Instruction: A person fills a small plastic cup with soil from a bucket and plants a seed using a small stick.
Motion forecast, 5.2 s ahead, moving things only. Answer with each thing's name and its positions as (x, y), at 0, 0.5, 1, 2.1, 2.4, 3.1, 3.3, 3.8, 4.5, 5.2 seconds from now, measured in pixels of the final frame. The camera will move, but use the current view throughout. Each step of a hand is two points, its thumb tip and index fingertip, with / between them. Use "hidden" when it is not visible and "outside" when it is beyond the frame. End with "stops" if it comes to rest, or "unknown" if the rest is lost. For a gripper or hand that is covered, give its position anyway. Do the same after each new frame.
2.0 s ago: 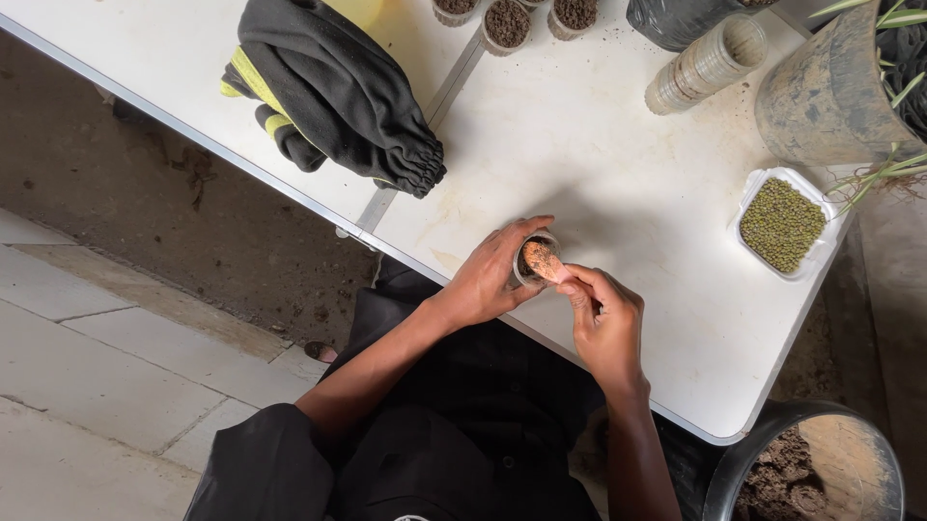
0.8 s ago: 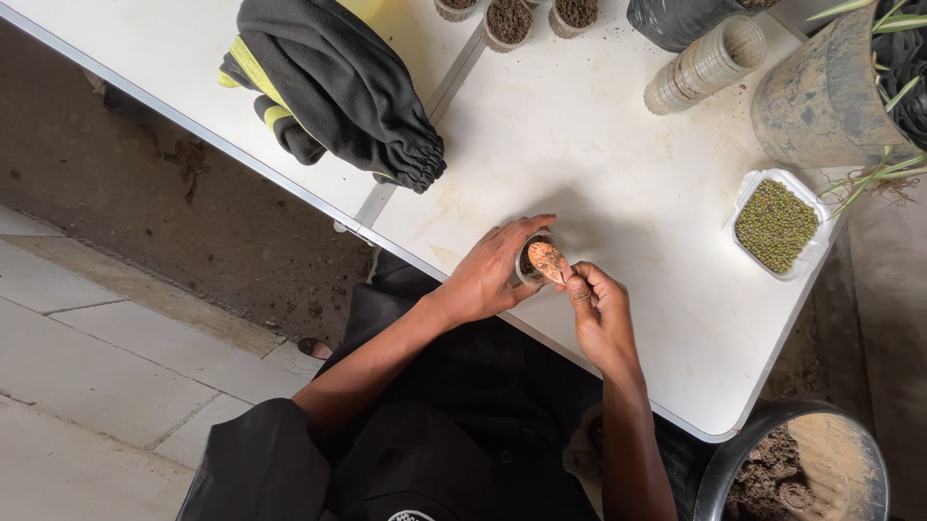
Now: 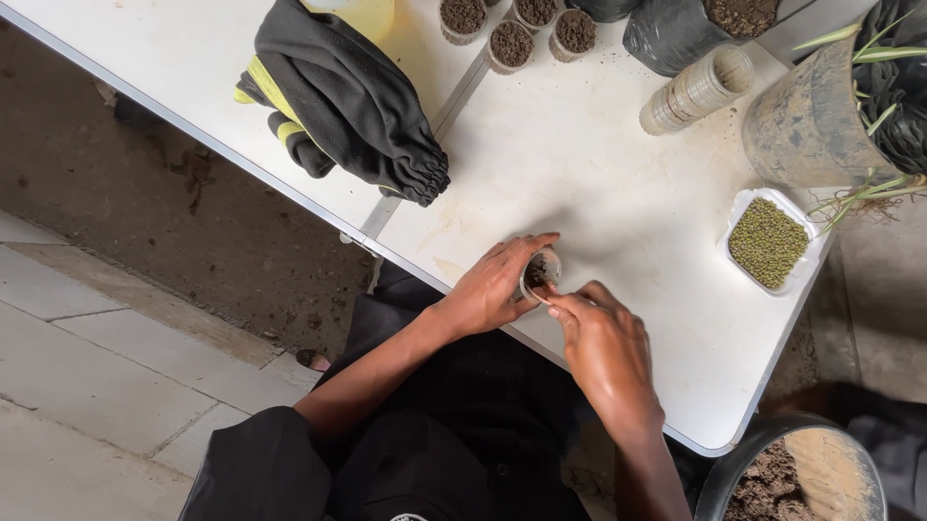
small clear plastic cup: (539, 272) (537, 275) (535, 272) (762, 404) (790, 441) (757, 444) stops
orange-pink plastic spoon: (543, 297) (543, 290) (558, 288) (907, 458) (907, 474) (804, 458) (905, 481) outside stops
green plastic spoon: hidden hidden (751, 459) (751, 459) (751, 459) (751, 459) (751, 459) (734, 453) (720, 447) (769, 474)
left hand: (544, 297)/(556, 239) (536, 299)/(558, 241) (539, 295)/(555, 237) (752, 433)/(789, 394) (779, 470)/(815, 427) (741, 458)/(787, 431) (741, 460)/(782, 433) (746, 462)/(786, 433) stops
right hand: (559, 312)/(549, 296) (555, 298)/(540, 297) (557, 307)/(545, 304) (870, 463)/(856, 445) (847, 471)/(838, 460) (766, 448)/(760, 458) (827, 450)/(813, 447) (750, 453)/(745, 454) (726, 453)/(720, 449) (763, 471)/(764, 463)

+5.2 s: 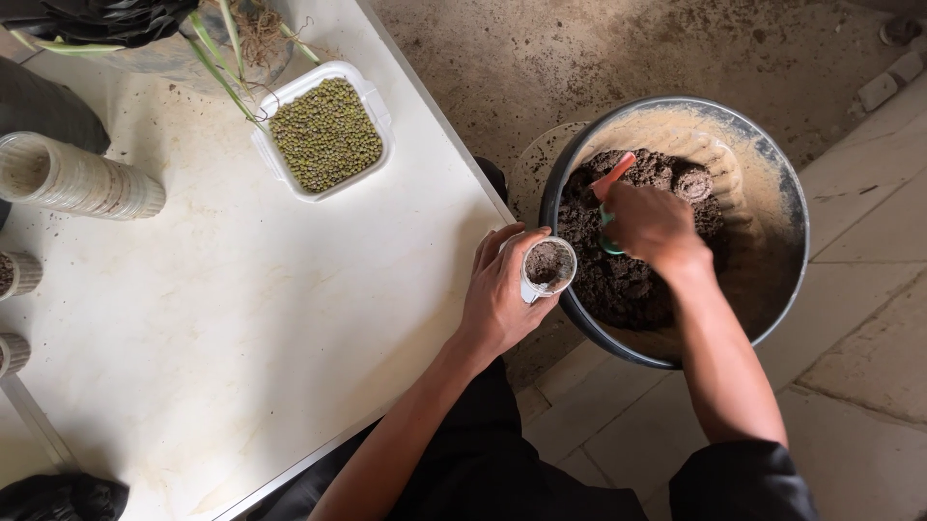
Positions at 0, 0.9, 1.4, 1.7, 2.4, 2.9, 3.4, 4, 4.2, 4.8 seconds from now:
orange-pink plastic spoon: (613, 175) (613, 175) (613, 175) (613, 175) (613, 175) (602, 169) (612, 186) (603, 207) (594, 220) (632, 191)
green plastic spoon: (608, 236) (679, 154) (644, 164) (642, 162) (644, 163) (653, 158) stops
right hand: (608, 234)/(609, 218) (686, 161)/(681, 148) (649, 168)/(643, 163) (635, 169)/(638, 162) (645, 162)/(660, 167) (600, 184)/(610, 167) (599, 194)/(605, 197) (586, 208)/(583, 213) (582, 217)/(575, 222) (622, 190)/(623, 202)

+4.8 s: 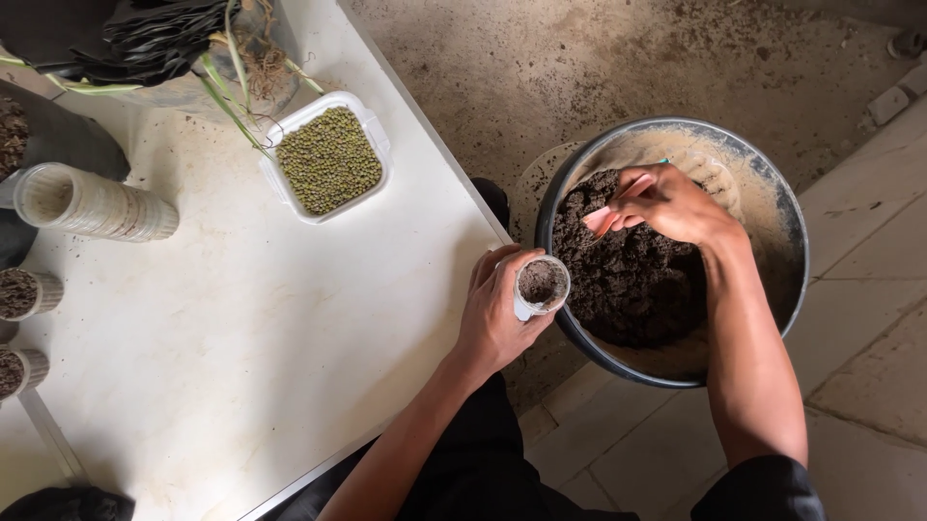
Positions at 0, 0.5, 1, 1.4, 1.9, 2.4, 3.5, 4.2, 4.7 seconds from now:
small clear plastic cup: (540, 285) (537, 281) (407, 345) (309, 396) (275, 423) (277, 428) (284, 430) stops
orange-pink plastic spoon: (611, 210) (590, 238) (433, 341) (307, 412) (267, 469) (257, 499) (277, 474) (272, 465) (283, 468)
left hand: (559, 300)/(538, 251) (557, 299)/(529, 251) (431, 363)/(386, 320) (337, 402)/(273, 386) (299, 429)/(247, 421) (302, 438)/(249, 423) (315, 434)/(259, 421) (305, 439)/(259, 418) (309, 440)/(255, 422)
right hand: (615, 207)/(617, 219) (598, 237)/(597, 244) (482, 331)/(435, 348) (314, 423)/(316, 418) (250, 496)/(265, 473) (246, 520)/(238, 505) (272, 494)/(251, 486) (261, 485)/(242, 478) (263, 485)/(261, 488)

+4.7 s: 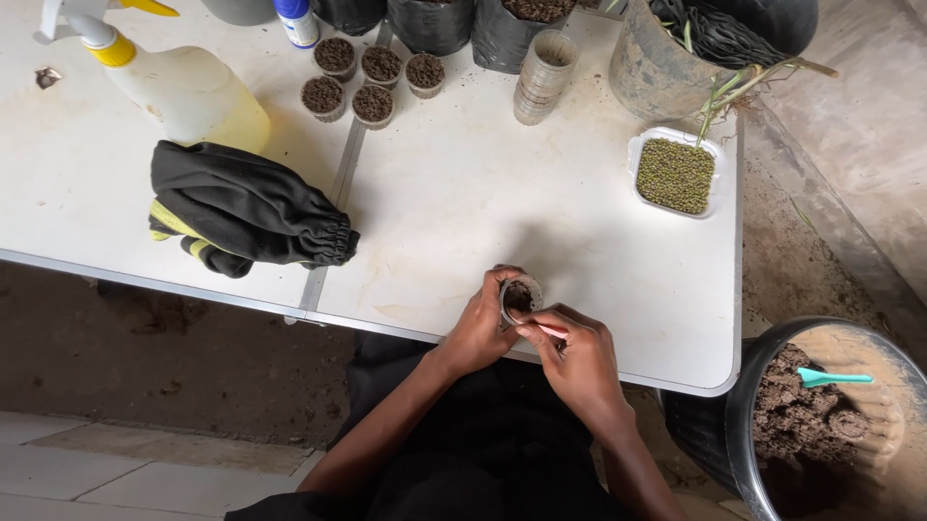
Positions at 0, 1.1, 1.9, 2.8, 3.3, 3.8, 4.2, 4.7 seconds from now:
small clear plastic cup: (520, 300) (537, 298) (592, 259) (588, 266) stops
orange-pink plastic spoon: (536, 324) (558, 324) (610, 277) stops
round black bucket of soil: (834, 431) (834, 431) (834, 431) (791, 434) (803, 372) (794, 361) (822, 373) (822, 373)
left hand: (526, 326)/(518, 281) (542, 317)/(543, 279) (573, 277)/(600, 232) (783, 320)/(790, 304) (793, 266)/(794, 255) (805, 256)/(800, 250) (772, 230)/(803, 202) (586, 291)/(586, 228)
right hand: (523, 322)/(517, 323) (547, 328)/(545, 324) (596, 269)/(603, 258) outside (818, 455)/(842, 464) (804, 431)/(828, 452) (913, 427)/(910, 444) (606, 305)/(633, 256)

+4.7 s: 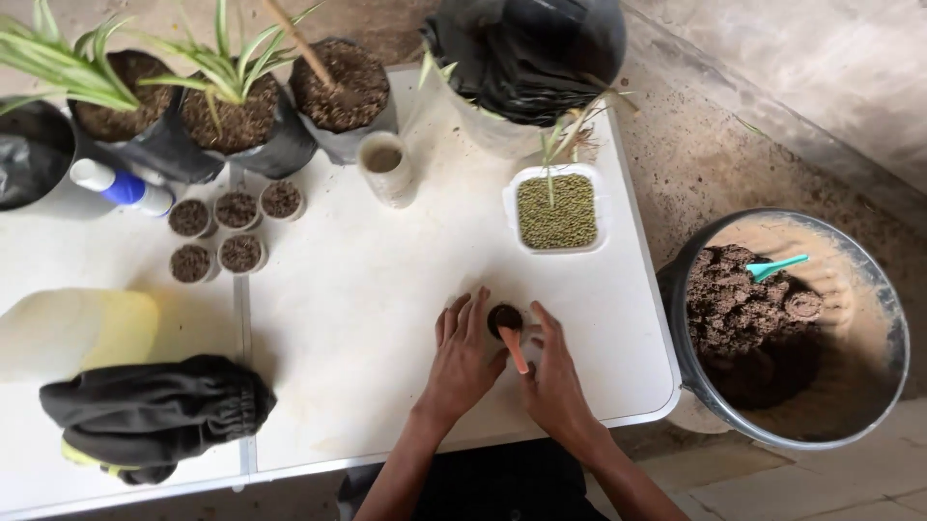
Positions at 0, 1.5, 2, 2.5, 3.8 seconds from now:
left hand: (507, 349)/(483, 292) (313, 386)/(314, 387) (326, 468)/(336, 471) (450, 396)/(424, 373) (529, 341)/(490, 297)

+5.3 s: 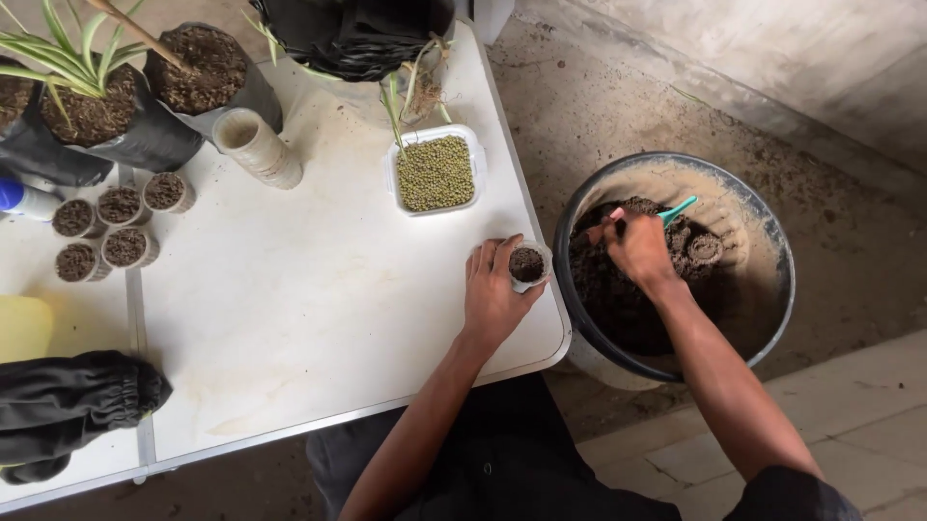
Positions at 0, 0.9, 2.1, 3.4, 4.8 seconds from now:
small clear plastic cup: (527, 266) (516, 262) (467, 276) (476, 276) (477, 271)
orange-pink plastic spoon: (604, 226) (615, 216) (567, 213) (479, 265) (497, 261)
left hand: (544, 280)/(520, 237) (531, 277)/(501, 236) (485, 288)/(445, 252) (485, 290)/(458, 247) (487, 290)/(462, 252)
right hand: (601, 223)/(603, 233) (620, 205)/(610, 216) (579, 198)/(564, 212) (489, 270)/(476, 287) (499, 261)/(494, 267)

